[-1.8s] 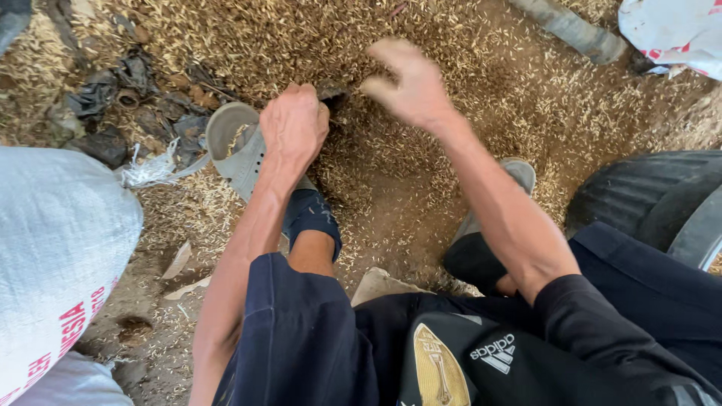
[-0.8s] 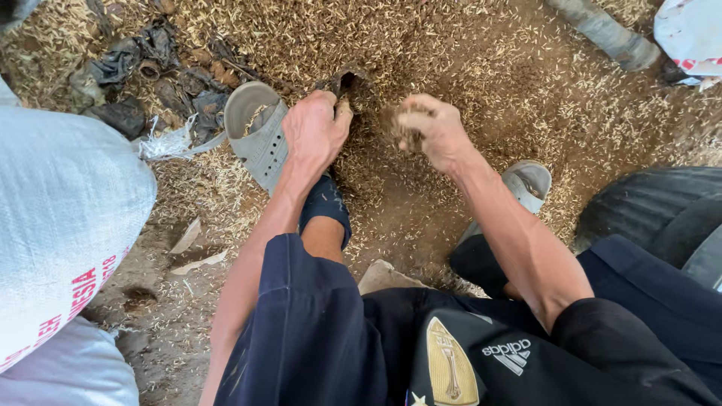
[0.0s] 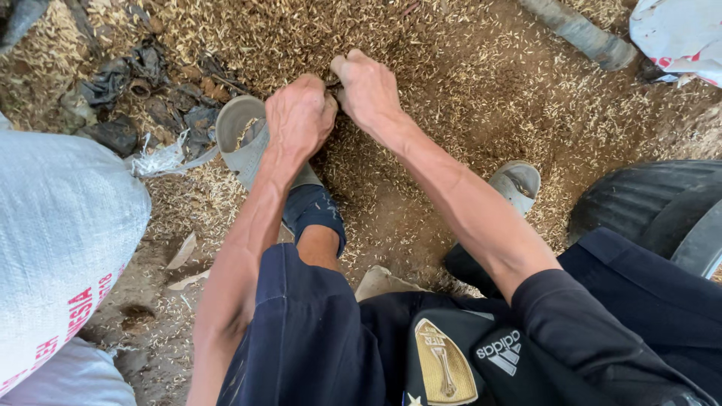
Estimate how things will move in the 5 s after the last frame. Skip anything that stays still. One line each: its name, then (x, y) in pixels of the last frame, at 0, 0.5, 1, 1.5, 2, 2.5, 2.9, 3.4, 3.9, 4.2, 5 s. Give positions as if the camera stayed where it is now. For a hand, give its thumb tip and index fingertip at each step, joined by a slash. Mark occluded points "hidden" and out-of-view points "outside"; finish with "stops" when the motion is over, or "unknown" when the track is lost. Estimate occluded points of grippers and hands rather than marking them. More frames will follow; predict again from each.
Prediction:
small black plastic planting bag: (334, 86) (347, 93) (336, 94) (338, 94) (345, 101) (319, 92) (316, 102) (383, 123) (377, 124) (363, 114) (348, 105)
left hand: (326, 101)/(316, 102) (328, 81)/(313, 86) (327, 106)/(316, 112) (325, 102)/(311, 107) (322, 96)/(312, 103) (290, 85)/(290, 90) (284, 91)/(292, 90) (364, 115)/(351, 118) (353, 117)/(346, 118) (340, 116)/(330, 123) (328, 113)/(320, 126)
right hand: (353, 82)/(334, 70) (361, 122)/(377, 78) (391, 148)/(384, 142) (362, 102)/(358, 62) (356, 90)/(353, 73) (353, 92)/(353, 81) (342, 143)/(332, 130) (417, 117)/(412, 110) (383, 117)/(375, 98) (381, 112)/(375, 90) (377, 52)/(370, 15)

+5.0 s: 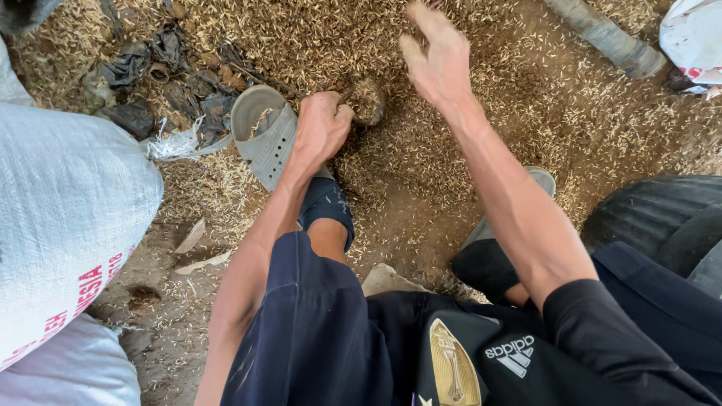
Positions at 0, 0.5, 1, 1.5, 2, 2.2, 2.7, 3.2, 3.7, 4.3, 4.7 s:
small black plastic planting bag: (363, 100) (372, 109) (407, 111) (406, 109) (413, 124) (415, 118) (413, 116) (420, 110) (421, 114) stops
left hand: (342, 108)/(334, 120) (351, 111)/(342, 118) (384, 112)/(378, 119) (388, 107)/(376, 115) (387, 118)/(378, 128) (386, 116)/(385, 123) (394, 108)/(385, 117) (409, 109)/(412, 93) (404, 107)/(395, 113) (393, 113)/(406, 110) (397, 109)/(396, 120)
right hand: (396, 49)/(392, 11) (422, 99)/(409, 95) (436, 111)/(430, 90) (424, 99)/(418, 81) (449, 128)/(440, 124) (445, 117)/(433, 110) (433, 115)/(429, 104) (444, 111)/(435, 109) (448, 131)/(424, 127) (422, 113)/(426, 106) (437, 133)/(449, 128)

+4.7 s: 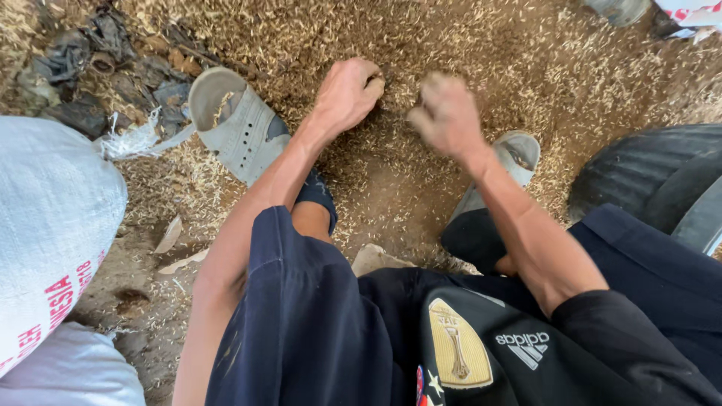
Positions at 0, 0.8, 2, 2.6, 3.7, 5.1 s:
small black plastic planting bag: (396, 90) (388, 85) hidden hidden (679, 246) (719, 235)
left hand: (371, 82)/(372, 94) (351, 85)/(364, 60) (312, 104)/(291, 65) (273, 76)/(253, 32) (268, 76)/(236, 24) unknown
right hand: (416, 104)/(428, 97) (394, 115)/(415, 67) (379, 70)/(402, 23) (656, 132)/(684, 124) (655, 253)/(696, 227) (672, 240)/(684, 232)

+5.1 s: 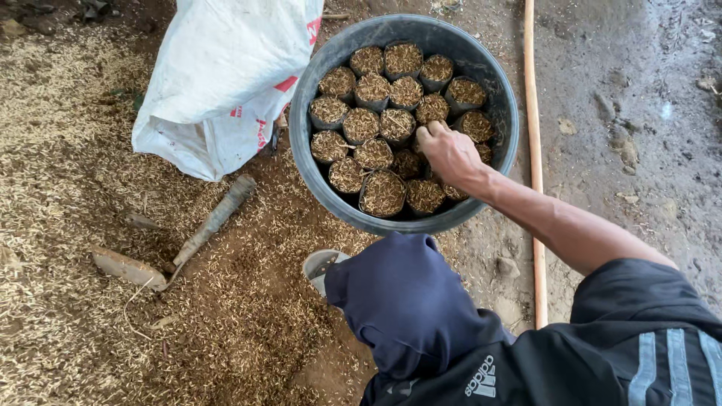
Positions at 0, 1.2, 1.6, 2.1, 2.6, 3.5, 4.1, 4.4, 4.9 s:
small black plastic planting bag: hidden hidden outside (235, 369) (254, 366) (254, 371) (266, 367) (261, 366) (270, 381)
right hand: (432, 144)/(428, 134) (257, 397)/outside (206, 401)/(199, 398) (225, 382)/(225, 381) (236, 368)/(232, 371) outside (214, 379)/(210, 383) (224, 346)/(226, 345) (255, 384)/(234, 388)

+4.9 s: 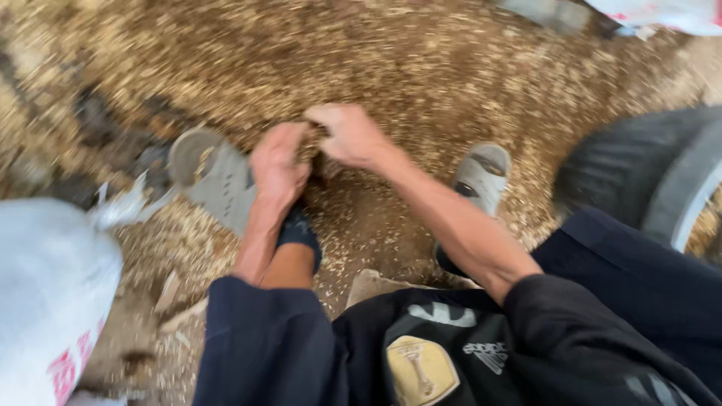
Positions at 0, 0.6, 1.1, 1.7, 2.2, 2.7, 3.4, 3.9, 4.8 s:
small black plastic planting bag: (312, 144) (313, 133) (328, 136) (328, 134) (318, 138) (320, 140) (323, 132) (322, 130) (339, 108)
left hand: (300, 160)/(302, 128) (298, 140)/(291, 137) (327, 149)/(305, 143) (329, 147)/(311, 142) (295, 131)/(291, 142) (304, 131)/(294, 130) (298, 143)/(297, 137) (300, 145)/(293, 140) (331, 117)/(313, 128)
right hand: (325, 137)/(306, 112) (325, 130)/(316, 117) (347, 126)/(341, 117) (332, 125)/(327, 121) (349, 75)/(352, 30) (363, 154)/(356, 121) (332, 131)/(322, 102) (340, 127)/(332, 125) (360, 108)/(355, 108)

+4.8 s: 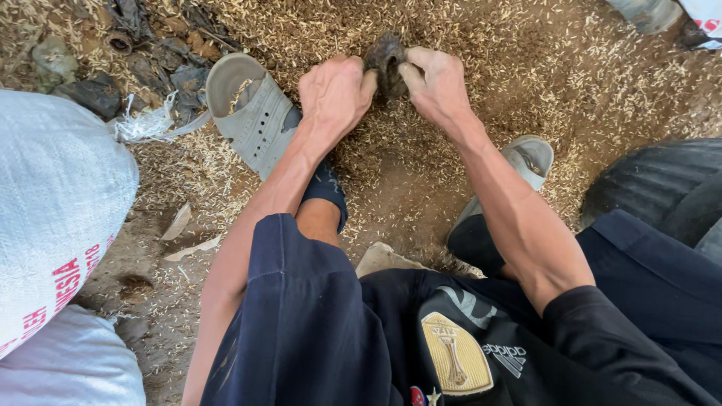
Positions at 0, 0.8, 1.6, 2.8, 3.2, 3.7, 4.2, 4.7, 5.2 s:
small black plastic planting bag: (386, 65) (370, 90) (372, 92) (276, 78) (336, 93) (376, 92) (372, 82) stops
left hand: (377, 73)/(354, 82) (346, 84)/(343, 92) (345, 90)/(348, 89) (241, 87)/(248, 78) (302, 79)/(311, 73) (364, 98)/(347, 102) (358, 87)/(351, 85) (364, 100)/(350, 99) (364, 89)/(353, 90)
right hand: (407, 71)/(401, 70) (410, 81)/(410, 62) (395, 103)/(387, 89) (321, 60)/(312, 27) (380, 102)/(367, 88) (410, 79)/(401, 72) (382, 83)/(375, 69) (397, 75)/(395, 76) (391, 77)/(384, 74)

